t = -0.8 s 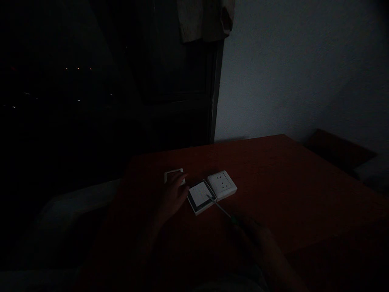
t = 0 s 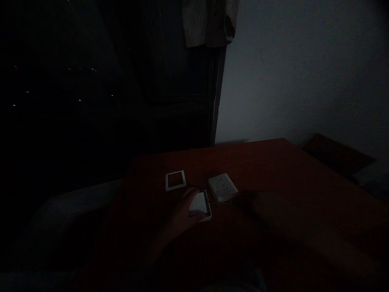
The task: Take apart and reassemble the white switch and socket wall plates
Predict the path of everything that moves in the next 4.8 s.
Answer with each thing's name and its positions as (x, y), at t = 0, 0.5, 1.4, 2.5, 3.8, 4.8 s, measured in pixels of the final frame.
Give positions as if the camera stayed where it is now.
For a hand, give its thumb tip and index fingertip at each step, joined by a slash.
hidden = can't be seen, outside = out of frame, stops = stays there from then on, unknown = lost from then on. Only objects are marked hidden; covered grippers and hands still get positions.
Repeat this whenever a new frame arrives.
green-handled screwdriver: (235, 201) (232, 194) (233, 204) (224, 201) (228, 213) (234, 193)
white switch rocker: (202, 202) (203, 204) (201, 200) (180, 182) stops
white switch rocker: (194, 203) (195, 206) (192, 204) (191, 204) (188, 200) (171, 179)
left hand: (201, 216)/(203, 192) (203, 217)/(204, 194) (203, 213)/(203, 192) (193, 216)/(193, 194) (190, 208)/(189, 190) (198, 224)/(199, 195)
right hand: (245, 208)/(232, 207) (234, 193)/(235, 197) (237, 204)/(229, 205) (232, 208)/(229, 208) (232, 216)/(223, 217) (251, 197)/(242, 184)

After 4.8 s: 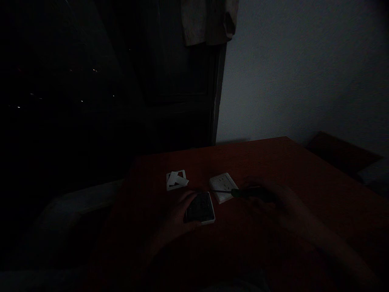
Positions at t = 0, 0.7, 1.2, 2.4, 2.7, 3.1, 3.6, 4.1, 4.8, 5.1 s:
green-handled screwdriver: (236, 193) (227, 188) (212, 181) (212, 182) (214, 180) (210, 183) (212, 183) (216, 183) stops
right hand: (253, 198)/(244, 184) (230, 180)/(229, 174) (208, 170)/(207, 161) (205, 174)/(211, 162) (213, 180)/(202, 165) (208, 186)/(194, 168) (213, 187)/(202, 177) (212, 171)/(221, 168) (215, 185)/(210, 172) (219, 183)/(205, 169)

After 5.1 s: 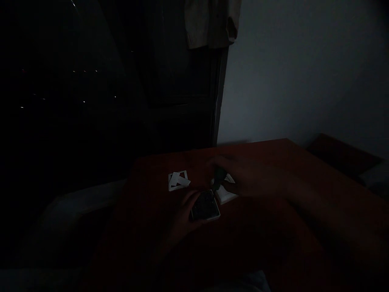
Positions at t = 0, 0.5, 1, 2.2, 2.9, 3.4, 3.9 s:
green-handled screwdriver: (218, 182) (214, 179) (218, 182) (221, 183) (250, 187) (251, 192) (251, 192)
left hand: (205, 219)/(203, 193) (205, 220)/(202, 193) (204, 220)/(202, 194) (204, 220)/(202, 194) (213, 200)/(215, 202) (211, 196)/(214, 198) (212, 194)/(214, 198)
right hand: (221, 183)/(207, 169) (218, 181)/(210, 165) (215, 175)/(216, 163) (224, 178)/(209, 166) (256, 180)/(250, 172) (258, 187)/(251, 178) (258, 187)/(249, 177)

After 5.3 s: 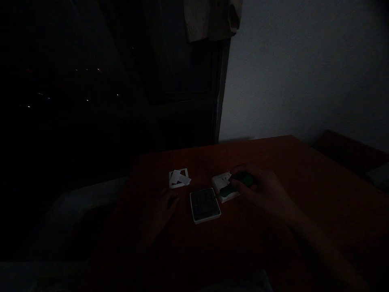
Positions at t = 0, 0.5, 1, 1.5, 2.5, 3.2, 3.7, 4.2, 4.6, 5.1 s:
green-handled screwdriver: (230, 188) (218, 186) (211, 183) (194, 182) (193, 182) (197, 184) (192, 182) (192, 181) (191, 181) (196, 182)
left hand: (176, 197)/(177, 199) (167, 203)/(168, 207) (181, 211)/(181, 196) (201, 217)/(196, 192) (202, 223)/(196, 193) (201, 221)/(197, 192) stops
right hand: (234, 182)/(231, 175) (218, 185)/(214, 177) (208, 184)/(207, 175) (188, 180)/(184, 170) (186, 171)/(193, 168) (197, 186)/(184, 170) (190, 191)/(178, 173) (189, 186)/(183, 173) (189, 191)/(176, 170) (189, 176)/(190, 168)

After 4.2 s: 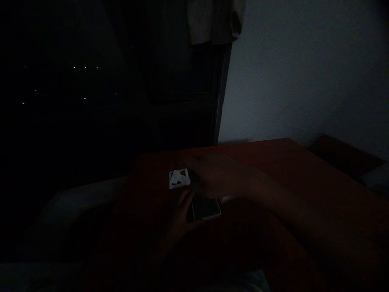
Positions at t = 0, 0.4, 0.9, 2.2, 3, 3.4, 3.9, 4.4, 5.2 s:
right hand: (191, 185)/(186, 172) (191, 189)/(179, 169) (192, 175)/(193, 167) (193, 174)/(199, 167) (197, 177)/(196, 168) (194, 177)/(198, 169) (196, 177)/(195, 166) (197, 182)/(190, 166) (198, 190)/(191, 174)

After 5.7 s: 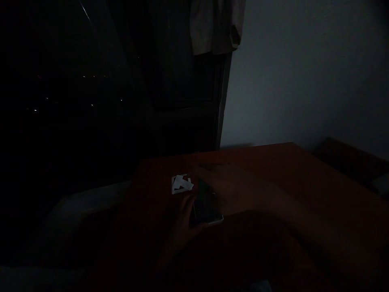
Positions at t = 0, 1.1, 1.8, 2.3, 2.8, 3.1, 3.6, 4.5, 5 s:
green-handled screwdriver: (202, 193) (246, 197) (245, 202) (243, 201) (244, 202) (247, 202) (244, 202) (235, 208) (231, 210)
left hand: (203, 223)/(197, 197) (196, 210)/(201, 214) (198, 211)/(198, 213) (198, 209)/(199, 211) (196, 202)/(197, 204) (165, 202)/(167, 202) (157, 210)/(161, 207) (213, 224)/(215, 200) (209, 224)/(210, 195)
right hand: (206, 199)/(191, 180) (253, 189)/(250, 184) (251, 195)/(247, 189) (249, 194)/(247, 189) (250, 195)/(247, 188) (257, 194)/(255, 191) (259, 198)/(256, 198) (244, 210)/(237, 210) (231, 218)/(227, 210)

